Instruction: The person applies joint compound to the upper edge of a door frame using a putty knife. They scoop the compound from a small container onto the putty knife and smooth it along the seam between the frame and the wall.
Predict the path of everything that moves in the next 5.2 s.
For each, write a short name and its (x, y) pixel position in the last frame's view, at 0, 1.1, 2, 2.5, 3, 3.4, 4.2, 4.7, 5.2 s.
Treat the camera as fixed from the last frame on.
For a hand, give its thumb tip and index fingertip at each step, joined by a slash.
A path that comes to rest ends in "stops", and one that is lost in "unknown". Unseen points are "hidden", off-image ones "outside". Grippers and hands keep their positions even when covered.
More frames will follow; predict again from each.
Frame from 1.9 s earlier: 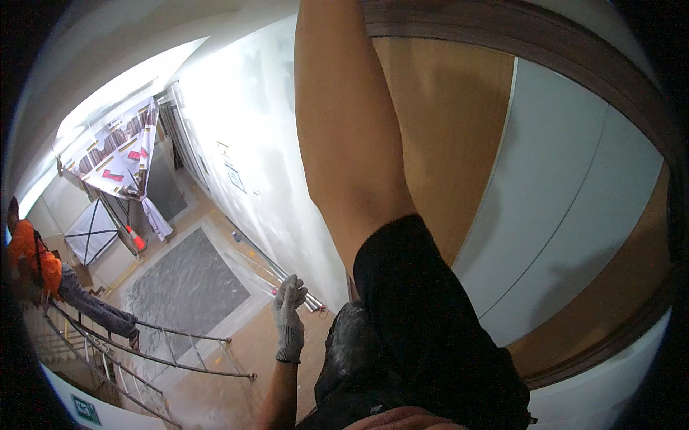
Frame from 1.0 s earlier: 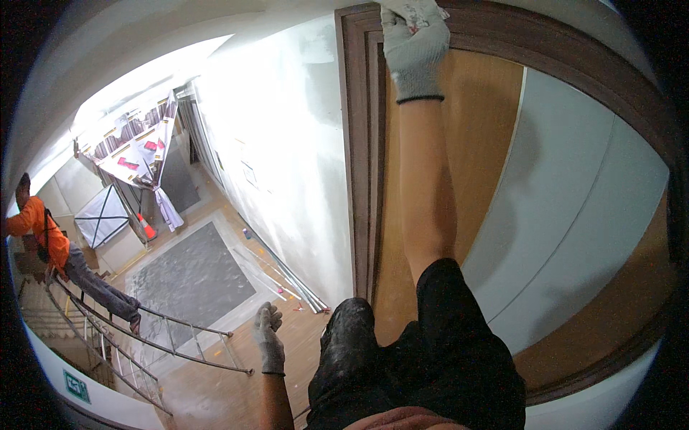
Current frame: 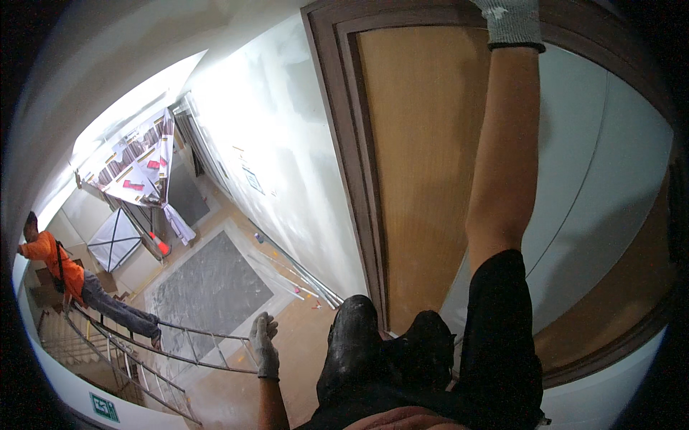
wide putty knife coated in white compound: hidden outside hidden hidden hidden hidden (576, 4) outside (390, 0)
left hand: (261, 319)/(265, 315) (280, 356)/(285, 357) (255, 370)/(259, 373) (261, 366)/(265, 366) (263, 349)/(266, 351) (261, 347)/(261, 350) (307, 321)/(312, 320) (290, 347)/(293, 349) (276, 349)/(280, 352)

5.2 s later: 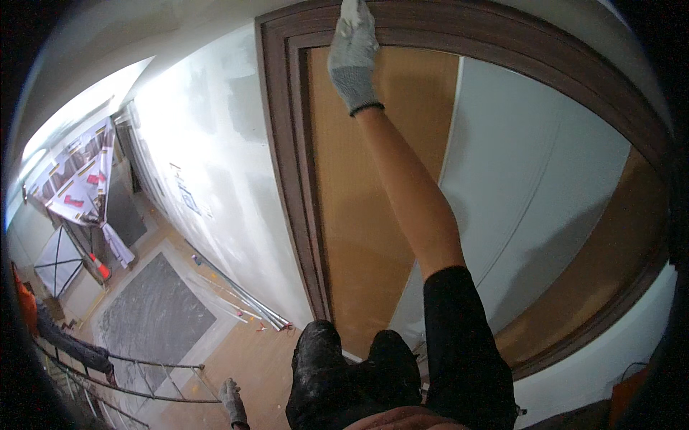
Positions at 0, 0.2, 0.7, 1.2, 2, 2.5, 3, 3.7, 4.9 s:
wide putty knife coated in white compound: (353, 11) (323, 27) (256, 35) (214, 48) (398, 18) (497, 38) (590, 17) (554, 52) (600, 50)
left hand: (229, 381)/(234, 383) (230, 379)/(234, 379) (250, 378)/(254, 375) (258, 365)/(263, 363) (252, 342)/(256, 340) (264, 350)/(268, 349) (275, 327)/(278, 325) (338, 246)/(344, 242) (323, 319)/(325, 314)
right hand: (347, 20)/(352, 15) (338, 24)/(328, 26) (276, 30)/(268, 27) (244, 69)/(215, 51) outside (489, 93)/(472, 49) (553, 12)/outside (583, 81)/(580, 59) (590, 54)/(593, 17)

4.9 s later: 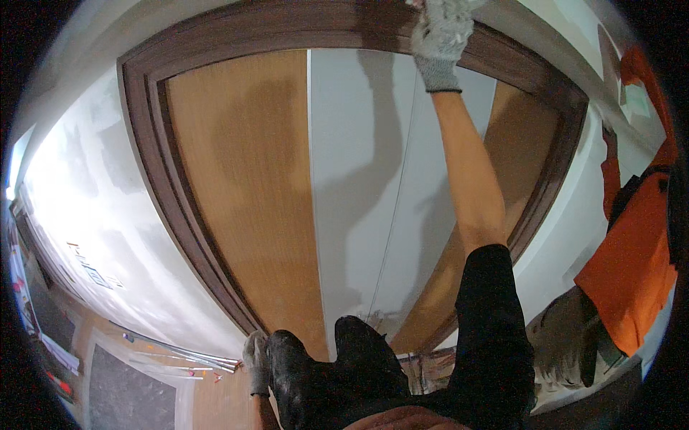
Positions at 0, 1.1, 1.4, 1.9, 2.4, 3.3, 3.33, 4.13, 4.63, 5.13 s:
wide putty knife coated in white compound: (444, 8) hidden hidden hidden (174, 64) outside outside (255, 18) outside outside
left hand: (258, 339)/(258, 334) (236, 375)/(238, 370) (237, 385)/(238, 380) (233, 412)/(235, 409) (233, 422)/(236, 419) (233, 370)/(234, 365) (234, 370)/(235, 364) (241, 386)/(243, 383) (235, 381)/(237, 378) (244, 375)/(246, 372)
right hand: (433, 14)/outside outside outside (188, 26)/outside (178, 72)/(177, 76) outside outside (267, 5)/outside outside outside

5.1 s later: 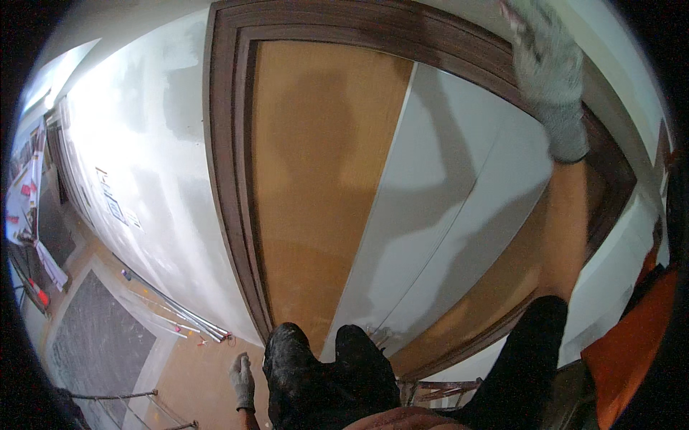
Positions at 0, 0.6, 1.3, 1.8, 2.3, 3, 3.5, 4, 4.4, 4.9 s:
wide putty knife coated in white compound: (515, 13) hidden hidden (621, 67) hidden hidden hidden hidden hidden hidden
left hand: (248, 354)/(250, 351) (322, 361)/(321, 356) (333, 363)/(332, 357) (332, 362)/(331, 356) (334, 362)/(333, 357) (328, 362)/(327, 356) (326, 363)/(324, 357) (329, 360)/(328, 354) stops
right hand: (515, 26)/outside outside outside (616, 52)/(594, 30) unknown

